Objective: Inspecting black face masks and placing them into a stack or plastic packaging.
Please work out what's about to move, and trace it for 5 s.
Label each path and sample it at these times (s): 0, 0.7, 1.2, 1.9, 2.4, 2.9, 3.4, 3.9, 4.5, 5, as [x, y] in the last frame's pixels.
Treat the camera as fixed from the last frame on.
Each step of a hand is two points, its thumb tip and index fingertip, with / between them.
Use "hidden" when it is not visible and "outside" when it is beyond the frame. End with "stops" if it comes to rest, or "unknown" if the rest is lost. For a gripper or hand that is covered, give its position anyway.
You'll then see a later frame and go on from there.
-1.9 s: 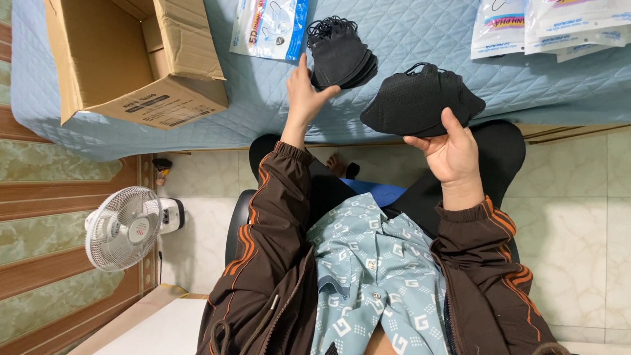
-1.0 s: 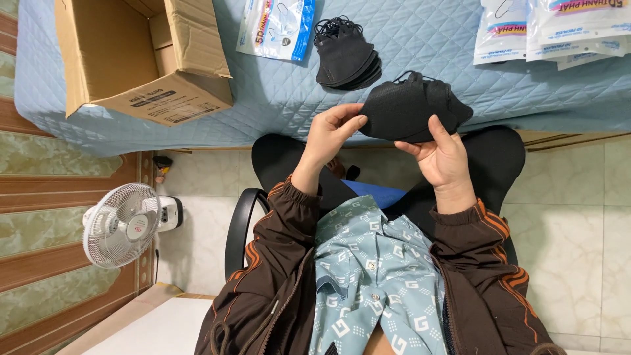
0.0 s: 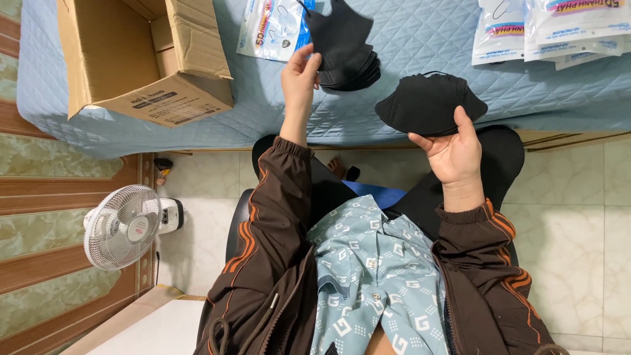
bunch of black face masks: [431, 105] [424, 105] [419, 109] [407, 93] [409, 106] [434, 96] [436, 95] [418, 103] stops
black face mask: hidden hidden [397, 110] [398, 89] [396, 83] [344, 22] [345, 54] hidden hidden hidden
left hand: [318, 54]/[316, 45] [342, 78]/[341, 72] [365, 111]/[368, 101] [371, 94]/[372, 88] [361, 87]/[365, 81] [315, 42]/[315, 32] [330, 68]/[320, 58] [368, 114]/[366, 112] [359, 113]/[361, 114] [359, 115]/[357, 114]
right hand: [459, 110]/[435, 102] [444, 115]/[431, 106] [433, 120]/[423, 110] [408, 105]/[403, 100] [404, 109]/[403, 101] [444, 102]/[435, 101] [447, 105]/[436, 106] [427, 115]/[420, 109] [421, 120]/[414, 111] [422, 120]/[415, 113]

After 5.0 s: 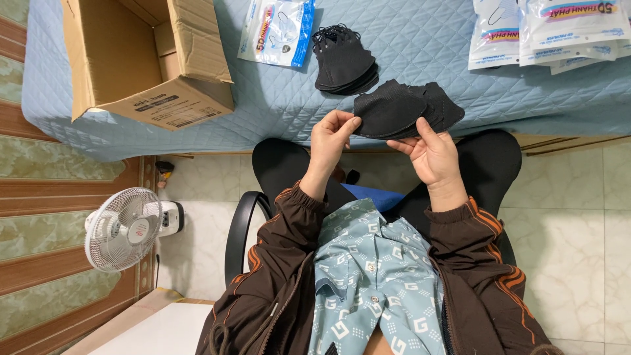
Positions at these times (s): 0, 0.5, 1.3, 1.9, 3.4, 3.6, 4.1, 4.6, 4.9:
bunch of black face masks: [414, 109] [424, 109] [427, 106] [428, 106] [428, 106] [427, 107] [426, 109] [422, 110] [420, 110]
black face mask: [388, 109] [381, 106] [350, 92] [327, 60] [343, 60] hidden hidden hidden hidden
left hand: [357, 119]/[355, 118] [348, 118]/[348, 116] [324, 107]/[324, 105] [304, 81]/[304, 80] [348, 85]/[347, 82] [362, 105]/[367, 107] [375, 123]/[369, 120] [367, 121]/[366, 124] [362, 119]/[361, 118]
right hand: [420, 124]/[413, 117] [426, 124]/[418, 120] [438, 118]/[430, 113] [441, 116]/[432, 114] [439, 118]/[430, 115] [438, 118]/[429, 114] [431, 122]/[424, 116] [427, 125]/[419, 118] [426, 129]/[420, 122]

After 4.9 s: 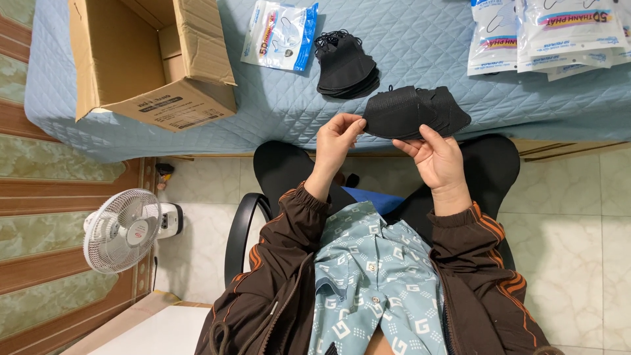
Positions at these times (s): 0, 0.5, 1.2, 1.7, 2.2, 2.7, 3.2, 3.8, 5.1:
bunch of black face masks: [419, 112] [426, 113] [434, 109] [433, 110] [424, 113] [417, 117] [414, 118] [415, 117] [427, 116]
black face mask: [393, 113] [386, 110] [331, 41] [344, 64] hidden hidden hidden hidden hidden
black face mask: hidden hidden hidden hidden hidden [395, 119] [392, 121] [390, 116] [375, 112]
left hand: [363, 120]/[361, 119] [358, 119]/[359, 116] [309, 66]/[301, 50] [324, 78]/[319, 67] [350, 100]/[355, 100] [369, 128]/[365, 123] [367, 129]/[362, 130] [363, 128]/[363, 130] [349, 123]/[349, 120]
right hand: [425, 131]/[419, 124] [427, 132]/[422, 124] [442, 121]/[443, 135] [439, 121]/[441, 137] [432, 130]/[428, 125] [420, 134]/[416, 127] [417, 136]/[413, 127] [413, 134]/[410, 120] [422, 134]/[420, 127]

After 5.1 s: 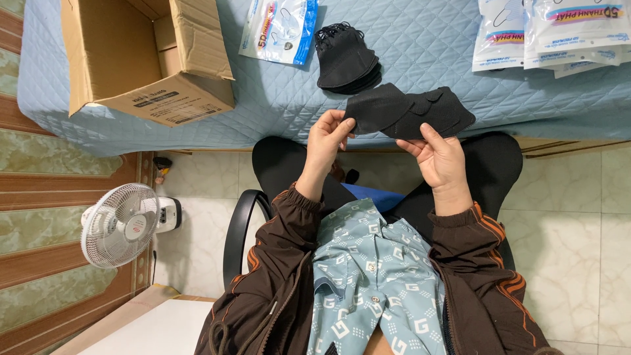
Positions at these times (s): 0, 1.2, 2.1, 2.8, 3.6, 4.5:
bunch of black face masks: [431, 113] [425, 114] [407, 113] [423, 113] [424, 114] [356, 63]
black face mask: [378, 108] [345, 59] hidden hidden hidden hidden
black face mask: hidden hidden [391, 116] [373, 116] [345, 61] hidden
left hand: [351, 120]/[351, 117] [327, 74]/[310, 61] [369, 130]/[369, 127] [349, 127]/[350, 113] [331, 78]/[321, 61] [333, 66]/[327, 50]
right hand: [425, 131]/[422, 124] [425, 128]/[423, 139] [410, 125]/[404, 116] [438, 116]/[436, 111] [442, 121]/[446, 98] [386, 56]/[387, 37]

